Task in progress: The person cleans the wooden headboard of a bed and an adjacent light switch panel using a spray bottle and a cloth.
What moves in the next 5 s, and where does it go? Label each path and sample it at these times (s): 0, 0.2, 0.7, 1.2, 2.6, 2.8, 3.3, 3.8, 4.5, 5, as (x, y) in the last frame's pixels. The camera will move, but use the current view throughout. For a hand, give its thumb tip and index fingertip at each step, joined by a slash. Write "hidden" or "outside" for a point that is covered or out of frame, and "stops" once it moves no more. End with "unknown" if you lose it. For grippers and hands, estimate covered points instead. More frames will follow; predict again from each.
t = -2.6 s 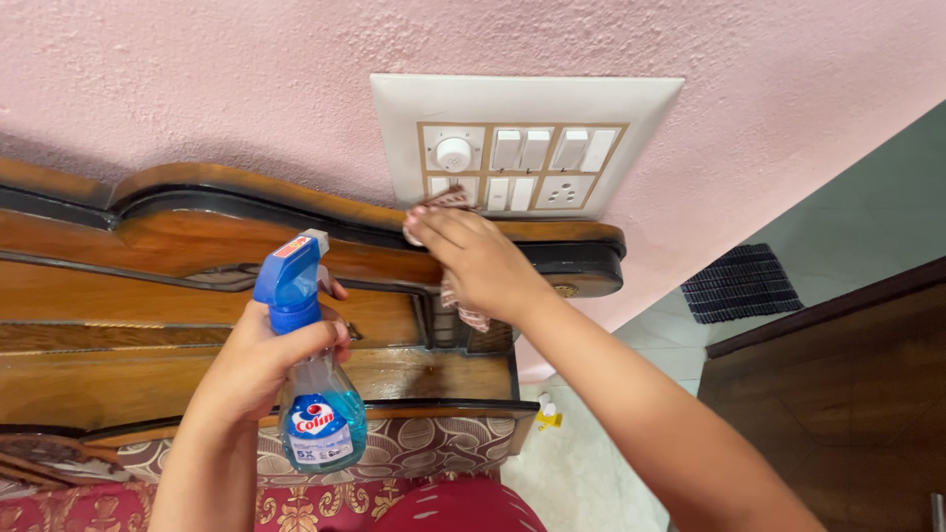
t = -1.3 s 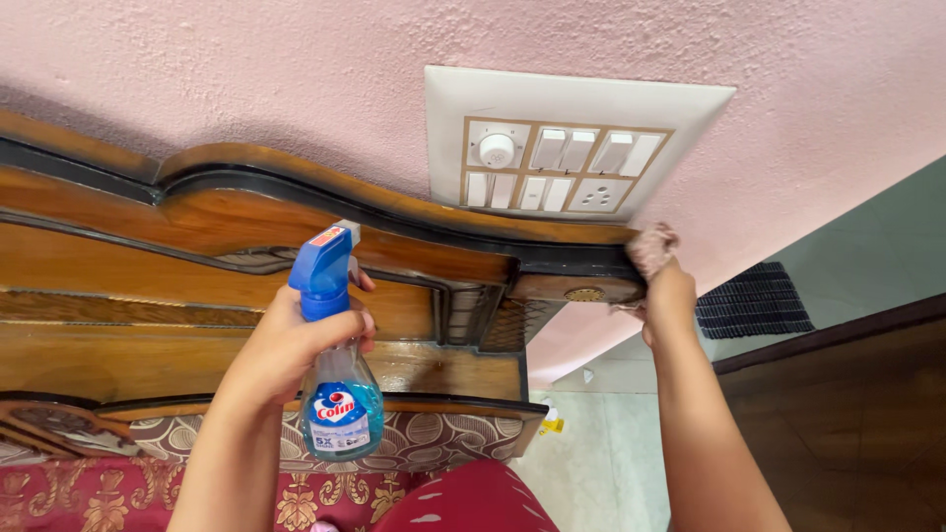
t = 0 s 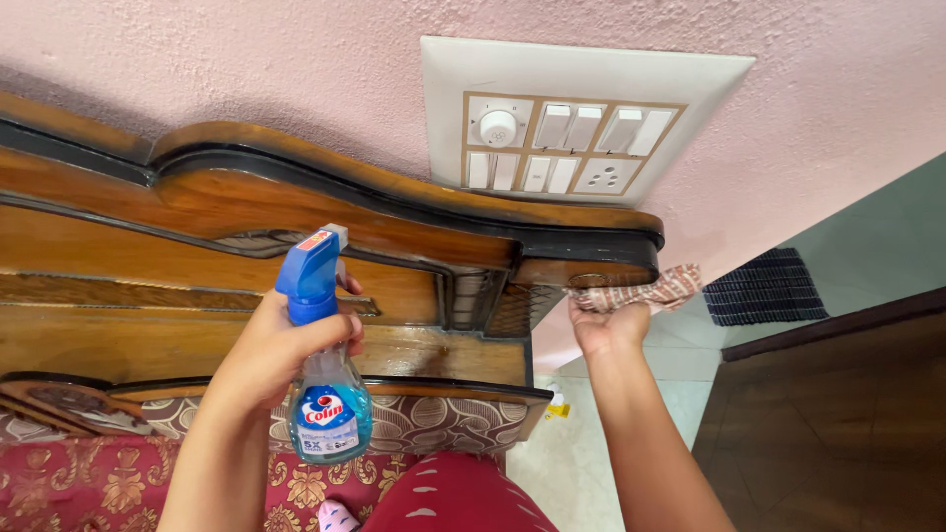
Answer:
blue Colin spray bottle: (324, 355) (323, 356) (321, 365) (331, 370) (356, 358) (355, 356) (367, 347) (361, 361) (355, 368) (373, 358)
red and white striped cloth: (641, 291) (592, 294) (529, 226) (524, 263) (555, 240) (531, 242) (630, 241) (535, 250) (606, 285) (624, 273)
left hand: (348, 323)/(352, 289) (346, 326)/(349, 290) (350, 335)/(350, 302) (365, 339)/(362, 306) (387, 331)/(389, 300) (387, 331)/(389, 297) (400, 322)/(403, 289) (390, 331)/(394, 293) (382, 339)/(387, 301) (401, 335)/(409, 298)
right hand: (633, 286)/(615, 264) (587, 287)/(573, 269) (513, 273)/(502, 242) (516, 297)/(506, 272) (523, 258)/(516, 237) (508, 269)/(494, 241) (621, 277)/(604, 247) (518, 284)/(496, 264) (599, 313)/(578, 294) (608, 310)/(592, 285)

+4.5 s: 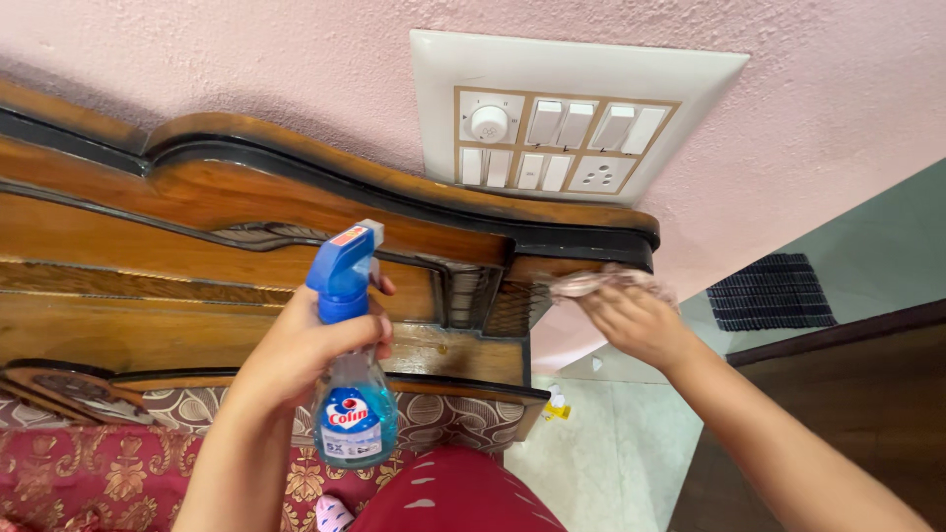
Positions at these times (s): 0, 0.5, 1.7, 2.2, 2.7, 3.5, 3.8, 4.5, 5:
blue Colin spray bottle: (352, 355) (369, 345) (355, 369) (364, 372) (369, 366) (361, 361) (362, 362) (369, 370) (361, 372)
red and white striped cloth: (609, 285) (628, 273) (623, 297) (570, 294) (554, 288) (574, 282) (574, 300) (570, 254) (631, 254)
left hand: (380, 327)/(387, 289) (399, 324)/(409, 288) (388, 347)/(395, 311) (397, 351)/(407, 315) (403, 345)/(410, 310) (390, 339)/(400, 303) (392, 340)/(399, 304) (406, 351)/(413, 316) (397, 352)/(405, 317)
right hand: (601, 313)/(581, 293) (610, 310)/(595, 284) (606, 324)/(597, 294) (553, 321)/(539, 292) (531, 306)/(512, 276) (547, 306)/(530, 278) (548, 313)/(528, 285) (541, 296)/(515, 241) (591, 295)/(571, 247)

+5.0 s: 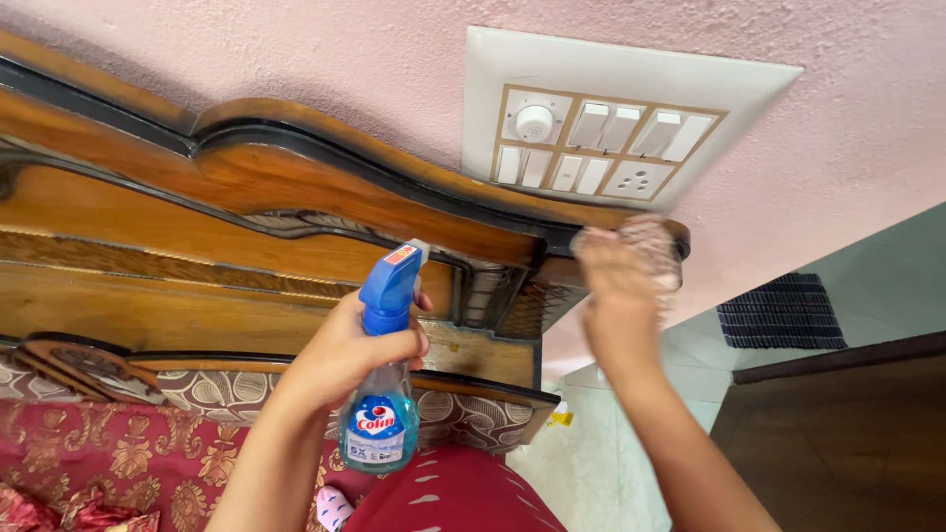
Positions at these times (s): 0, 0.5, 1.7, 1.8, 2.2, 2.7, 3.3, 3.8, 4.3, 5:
blue Colin spray bottle: (383, 362) (387, 385) (420, 344) (403, 351) (373, 358) (356, 356) (351, 352) (318, 344) (252, 346) (236, 341)
red and white striped cloth: (647, 254) (601, 248) (498, 218) (497, 231) (495, 176) (494, 190) (500, 212) (506, 216) (508, 239) (567, 273)
left hand: (419, 343)/(426, 309) (428, 363)/(430, 330) (447, 319)/(430, 296) (429, 325)/(413, 304) (393, 329)/(381, 307) (378, 328)/(365, 302) (373, 325)/(360, 299) (345, 326)/(339, 297) (286, 338)/(290, 309) (269, 335)/(278, 307)
right hand: (606, 295)/(588, 246) (589, 300)/(552, 273) (479, 261)/(449, 229) (468, 268)/(437, 235) (475, 225)/(452, 204) (519, 245)/(475, 221) (490, 247)/(466, 220) (462, 248)/(469, 213) (526, 233)/(557, 212) (548, 282)/(555, 257)

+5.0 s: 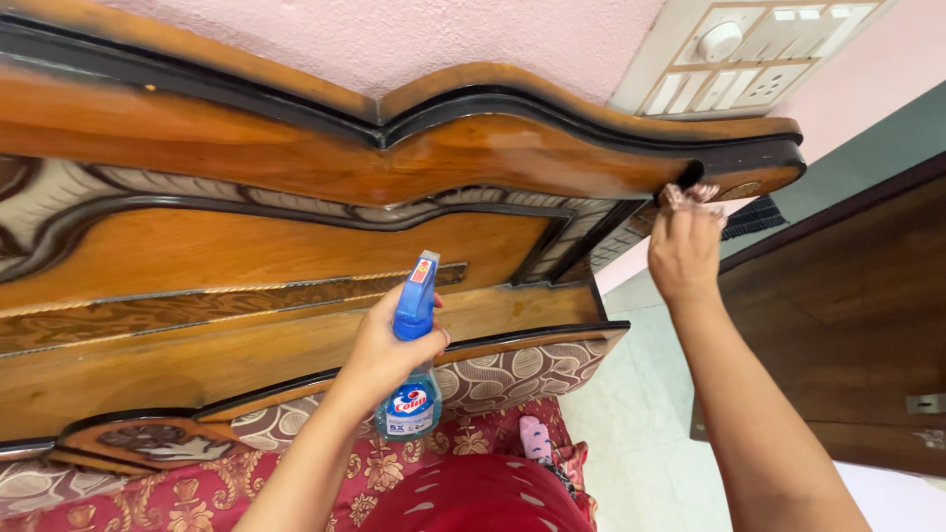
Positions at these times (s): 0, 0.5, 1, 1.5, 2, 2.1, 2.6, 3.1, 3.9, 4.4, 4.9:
blue Colin spray bottle: (412, 352) (437, 346) (438, 338) (440, 339) (443, 337) (442, 340) (443, 341) (494, 352) (463, 345) (440, 330) (416, 332)
red and white striped cloth: (687, 202) (659, 223) (674, 199) (660, 216) (673, 211) (668, 214) (634, 243) (556, 262) (558, 273) (543, 286) (536, 269)
left hand: (446, 335)/(439, 306) (471, 331)/(464, 300) (472, 325)/(465, 295) (474, 324)/(468, 296) (475, 326)/(469, 296) (476, 326)/(470, 297) (480, 327)/(473, 299) (521, 345)/(528, 294) (497, 341)/(511, 295) (464, 317)/(464, 251) (448, 323)/(456, 283)
right hand: (666, 216)/(672, 191) (671, 199)/(674, 174) (665, 213)/(676, 180) (676, 194)/(683, 170) (674, 209)/(691, 178) (678, 214)/(685, 180) (638, 228)/(659, 197) (587, 263)/(585, 218) (603, 267)/(608, 242) (594, 328)/(591, 216) (592, 250)/(586, 233)

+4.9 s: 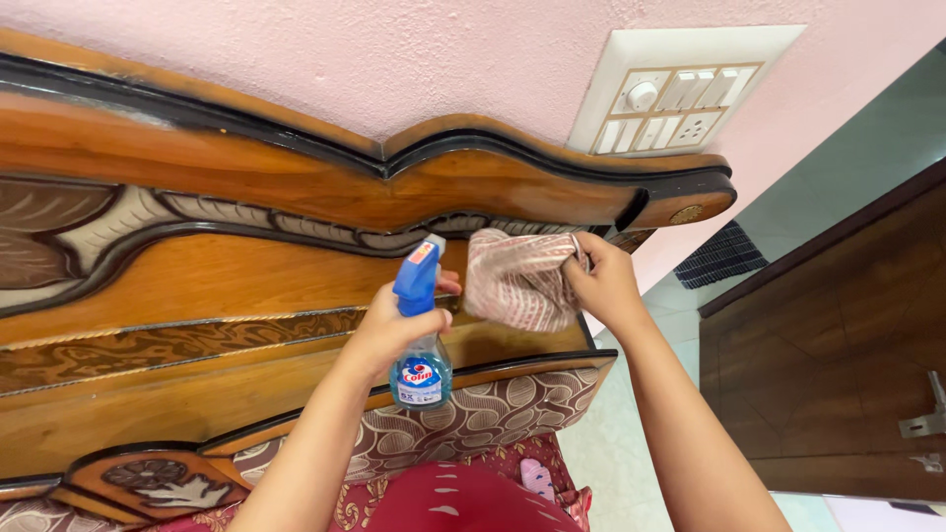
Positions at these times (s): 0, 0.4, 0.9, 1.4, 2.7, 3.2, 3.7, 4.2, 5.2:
blue Colin spray bottle: (420, 328) (430, 317) (425, 338) (430, 351) hidden hidden hidden hidden hidden
red and white striped cloth: (520, 279) (528, 293) (523, 319) (531, 322) (388, 323) (397, 342) (436, 324) (442, 348) (398, 355)
left hand: (446, 318)/(453, 288) (450, 331)/(438, 305) (440, 343)/(423, 327) (448, 354)/(425, 341) (367, 283)/(386, 280) (262, 286)/(336, 280) (384, 350)/(379, 311) (348, 339)/(352, 341) (330, 314)/(332, 302)
right hand: (565, 259)/(560, 247) (558, 272)/(560, 265) (550, 301)/(549, 295) (556, 307)/(552, 305) (427, 330)/(421, 271) (458, 269)/(440, 266) (497, 279)/(481, 249) (533, 295)/(537, 293) (474, 314)/(459, 287)

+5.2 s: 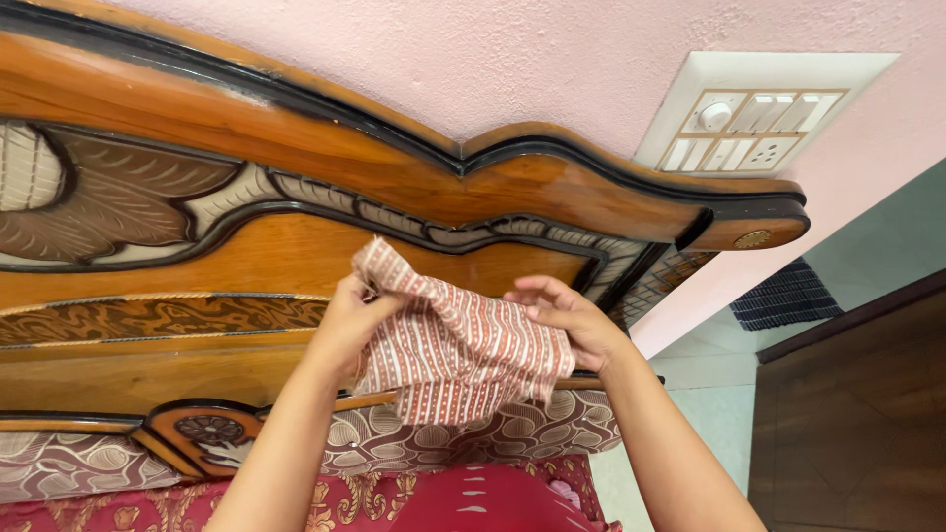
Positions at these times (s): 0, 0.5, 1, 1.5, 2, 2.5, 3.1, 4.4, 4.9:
red and white striped cloth: (458, 340) (438, 326) (457, 355) (449, 330) (437, 352) (486, 353) (501, 350) (481, 358) (473, 359)
left hand: (403, 296)/(405, 285) (390, 274)/(403, 273) (376, 303)/(397, 300) (406, 306)/(394, 294) (442, 331)/(453, 270) (393, 360)/(488, 328) (442, 377)/(454, 361) (461, 292)/(471, 299) (458, 290)/(466, 298)
right hand: (531, 311)/(518, 284) (515, 324)/(509, 310) (574, 297)/(570, 285) (571, 336)/(546, 330) (490, 367)/(467, 345) (508, 301)/(493, 284) (558, 310)/(551, 318) (521, 320)/(513, 323) (500, 320)/(508, 295)

